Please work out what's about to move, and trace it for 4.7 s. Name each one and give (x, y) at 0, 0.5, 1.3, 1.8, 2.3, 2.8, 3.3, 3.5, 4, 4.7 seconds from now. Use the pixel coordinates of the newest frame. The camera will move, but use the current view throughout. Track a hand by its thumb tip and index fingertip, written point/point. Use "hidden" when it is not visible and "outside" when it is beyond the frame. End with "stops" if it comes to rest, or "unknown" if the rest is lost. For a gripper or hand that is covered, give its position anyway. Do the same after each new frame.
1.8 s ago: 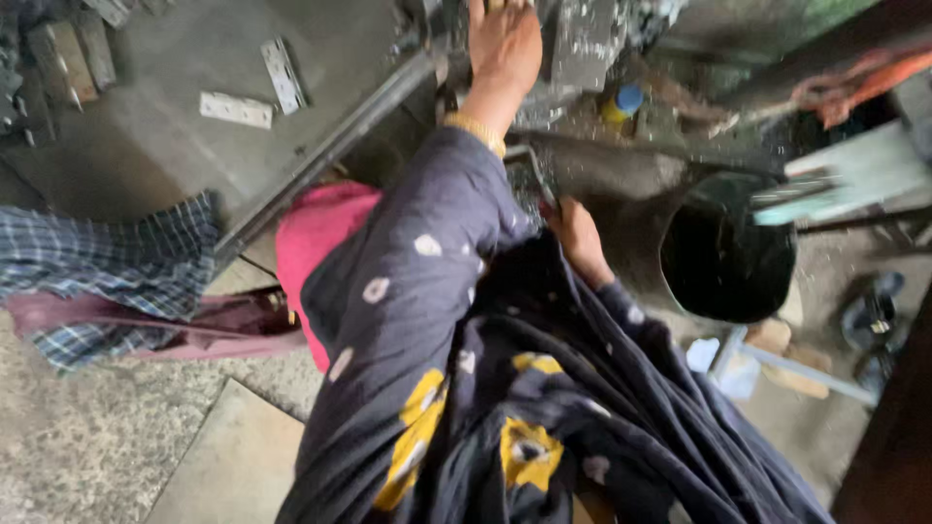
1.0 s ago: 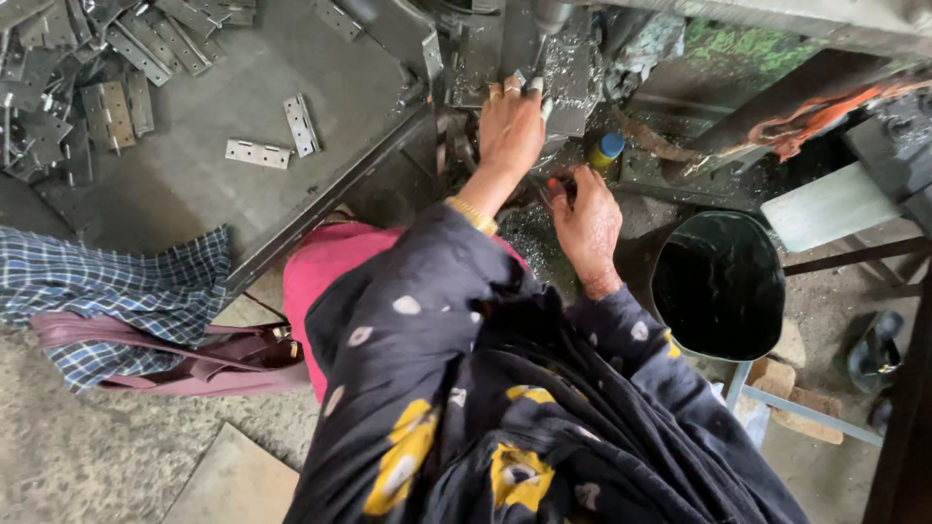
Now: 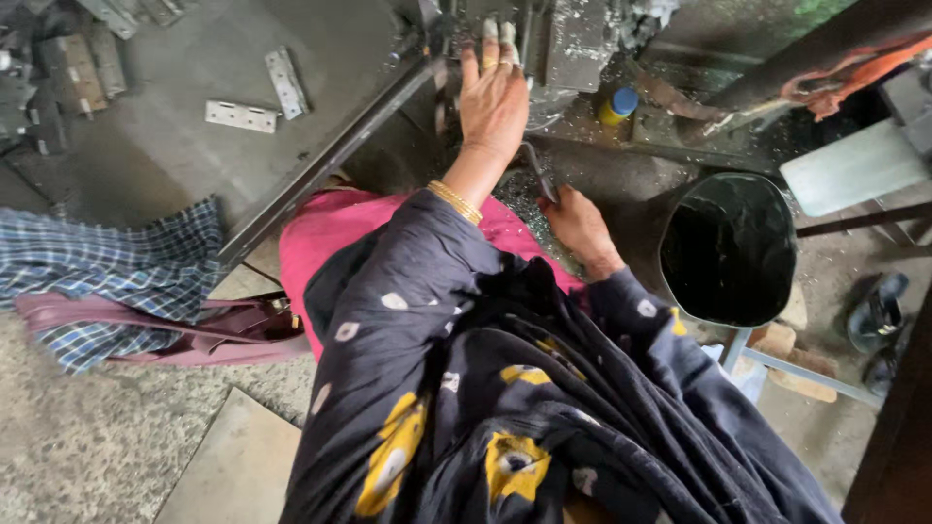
bent metal lever handle: (542, 176) (542, 171) (540, 175) (548, 192) (538, 173) (543, 165) (548, 168) (544, 193) (541, 196) (540, 182)
silver metal hinge: (285, 83) (285, 83) (285, 83) (285, 83) (321, 75) (462, 69) (517, 58) hidden hidden hidden
left hand: (525, 77)/(510, 40) (518, 80)/(513, 63) (514, 51)/(511, 30) (463, 74)/(455, 52) (322, 89)/(309, 61) (449, 53)/(452, 33) (533, 99)/(516, 63) (530, 76)/(520, 34) (538, 68)/(529, 39) (532, 41)/(528, 7)
right hand: (544, 198)/(557, 208) (545, 207)/(548, 209) (539, 212)/(546, 213) (561, 189)/(581, 169) (553, 162)/(569, 157) (558, 164)/(571, 154) (559, 188)/(577, 169) (543, 216)/(563, 206) (547, 208)/(563, 211) (549, 216)/(562, 209)

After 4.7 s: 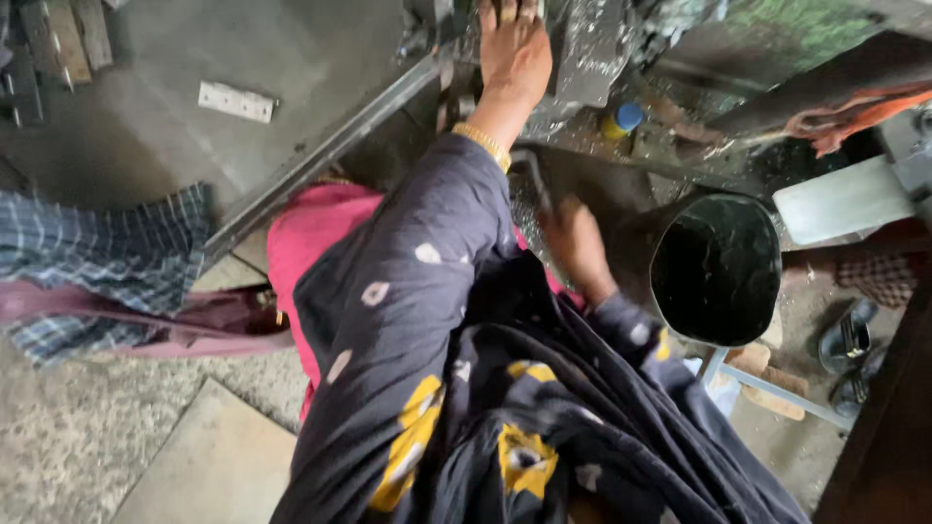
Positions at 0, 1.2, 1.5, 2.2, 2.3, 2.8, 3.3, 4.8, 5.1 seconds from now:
bent metal lever handle: (539, 183) (555, 178) (545, 190) (543, 180) (544, 163) (541, 196) (540, 176) stops
silver metal hinge: (236, 102) (236, 102) (236, 102) (236, 102) (236, 102) (236, 102) (236, 102) (344, 61) (346, 60)
left hand: (539, 40)/(537, 5) (520, 108)/(516, 89) (526, 73)/(521, 47) (533, 68)/(526, 64) (532, 64)/(525, 61) (522, 42)/(521, 7) (524, 54)/(521, 33) (340, 75)/(333, 49) (349, 85)/(332, 60)
right hand: (547, 218)/(559, 212) (572, 160)/(585, 154) (540, 207)/(563, 196) (539, 211)/(556, 218) (542, 202)/(559, 207) (542, 213)/(556, 213) (545, 200)/(560, 206) (568, 160)/(582, 153) (570, 169)/(577, 154)

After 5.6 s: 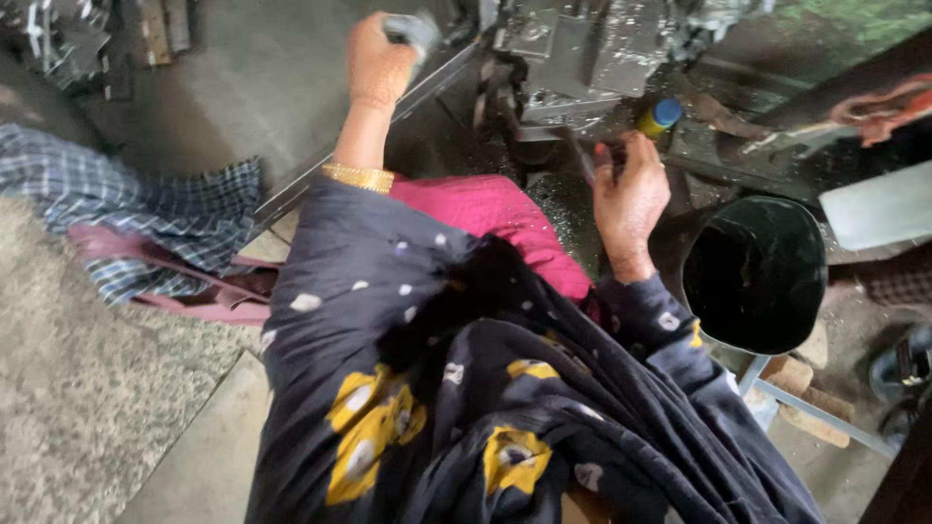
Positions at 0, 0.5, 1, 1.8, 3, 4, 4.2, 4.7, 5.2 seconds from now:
bent metal lever handle: (581, 157) (589, 174) (583, 178) (583, 170) (586, 182) (581, 194) (582, 182) (580, 176) (585, 172)
silver metal hinge: (412, 35) (574, 59) hidden hidden (603, 43) hidden hidden hidden hidden
left hand: (420, 38)/(412, 28) (573, 94)/(565, 65) (573, 70)/(566, 50) (568, 57)/(565, 38) (586, 84)/(587, 53) (566, 80)/(568, 61) (579, 89)/(580, 46) (571, 70)/(571, 42) (566, 50)/(569, 26)
right hand: (604, 154)/(620, 146) (581, 190)/(608, 174) (570, 204)/(594, 203) (571, 211)/(592, 220) (603, 179)/(621, 158) (569, 229)/(582, 228) (576, 208)/(600, 209) (572, 206)/(593, 211) (574, 215)/(594, 219)

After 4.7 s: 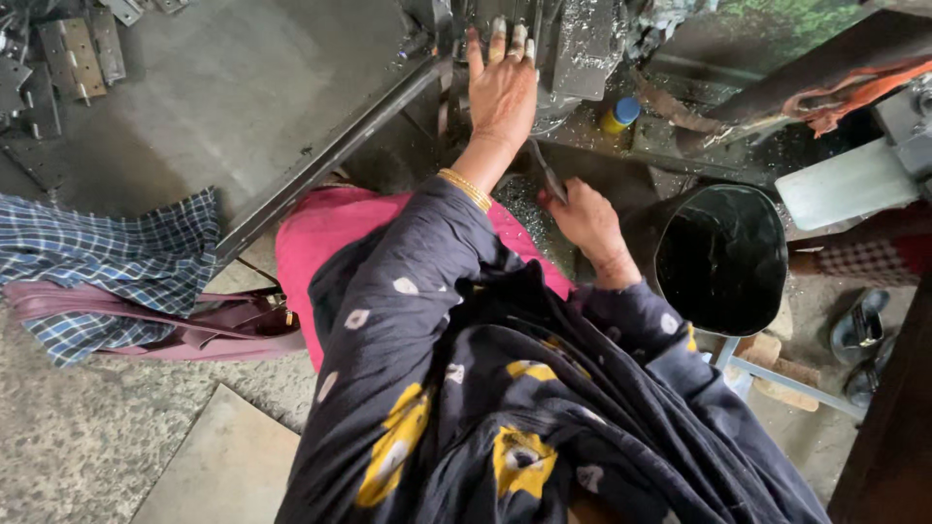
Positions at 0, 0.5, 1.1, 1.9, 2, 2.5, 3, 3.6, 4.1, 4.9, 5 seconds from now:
bent metal lever handle: (548, 172) (552, 168) (541, 185) (524, 174) (524, 174) (530, 147) (548, 166) (554, 166) (562, 174) (568, 181) (569, 171)
grey metal hinge: hidden hidden hidden hidden hidden outside (332, 8) (340, 46) (336, 62) (551, 75) hidden
left hand: (529, 65)/(526, 37) (523, 45)/(523, 21) (535, 20)/outside (458, 30)/(442, 20) (380, 30)/(367, 18) outside (366, 1)/(346, 1) (347, 70)/(330, 41) (342, 56)/(324, 48) (546, 113)/(533, 94) (543, 75)/(537, 58)
right hand: (544, 201)/(566, 204) (548, 209)/(568, 211) (546, 203)/(561, 204) (558, 179)/(578, 160) (572, 156)/(586, 141) (568, 130)/(589, 126) (581, 141)/(598, 138) (572, 157)/(594, 154) (573, 176)/(590, 175) (553, 202)/(586, 181) (565, 203)/(578, 189)

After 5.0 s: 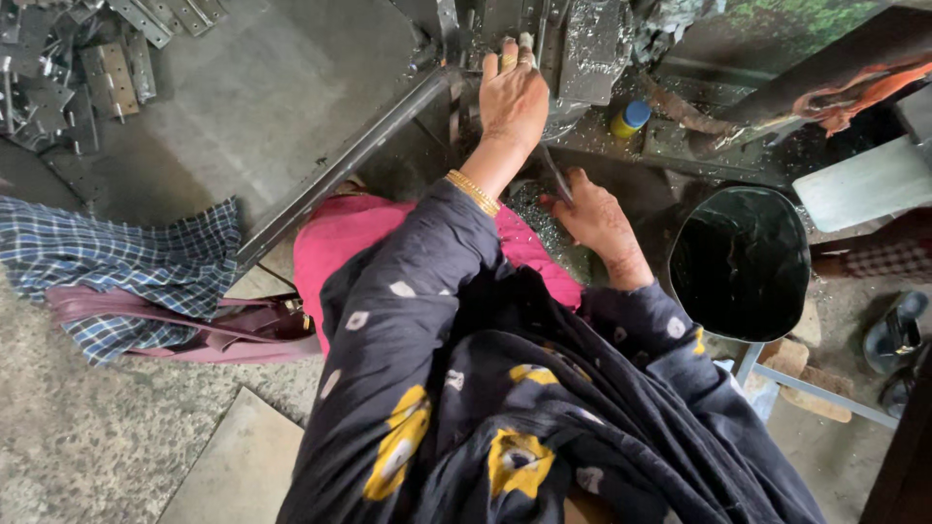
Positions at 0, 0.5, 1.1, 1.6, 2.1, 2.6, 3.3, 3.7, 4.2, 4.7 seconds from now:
bent metal lever handle: (556, 176) (551, 184) (543, 201) (548, 201) (553, 172) (558, 166) (547, 181) (548, 186) (547, 211) (538, 221)
grey metal hinge: hidden hidden hidden hidden (538, 58) (533, 80) hidden hidden hidden hidden
left hand: (531, 88)/(526, 73) (525, 100)/(524, 94) (523, 71)/(524, 40) (530, 49)/(531, 19) (533, 92)/(529, 65) (531, 112)/(522, 95) (536, 85)/(531, 68) (527, 67)/(522, 41) (529, 45)/(526, 16) (514, 38)/(508, 4)
right hand: (554, 207)/(567, 194) (549, 219)/(570, 231) (546, 219)/(566, 224) (543, 228)/(564, 224) (574, 164)/(601, 134) (571, 172)/(593, 144) (547, 214)/(565, 212) (551, 216)/(575, 208) (549, 229)/(571, 217) (579, 155)/(614, 123)

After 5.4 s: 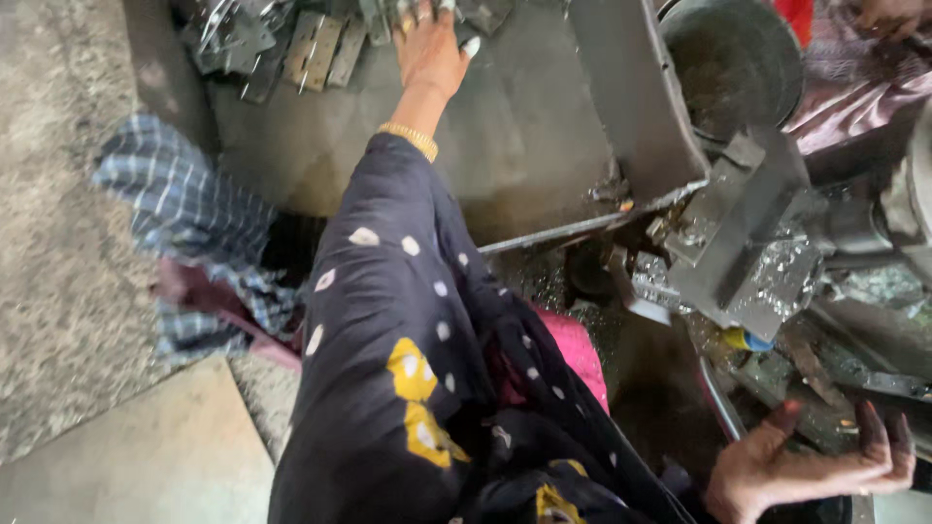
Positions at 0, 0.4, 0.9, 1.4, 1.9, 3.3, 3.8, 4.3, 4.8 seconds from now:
bent metal lever handle: (718, 399) (718, 399) (718, 399) (718, 399) (718, 399) (690, 361) (688, 351) (681, 348) (675, 345)
bunch of metal hinges: (382, 26) (379, 56) (375, 90) (407, 107) (418, 153) (498, 191) stops
dull steel hinge: hidden hidden hidden hidden (471, 175) (579, 210) (709, 241) hidden hidden
right hand: (793, 403)/(853, 411) (788, 424)/(861, 433) (774, 430)/(837, 436) (761, 407)/(809, 409) (753, 393)/(802, 391) (669, 373)/(699, 359) (667, 374)/(694, 356) (654, 369)/(665, 378) (657, 370)/(667, 381)

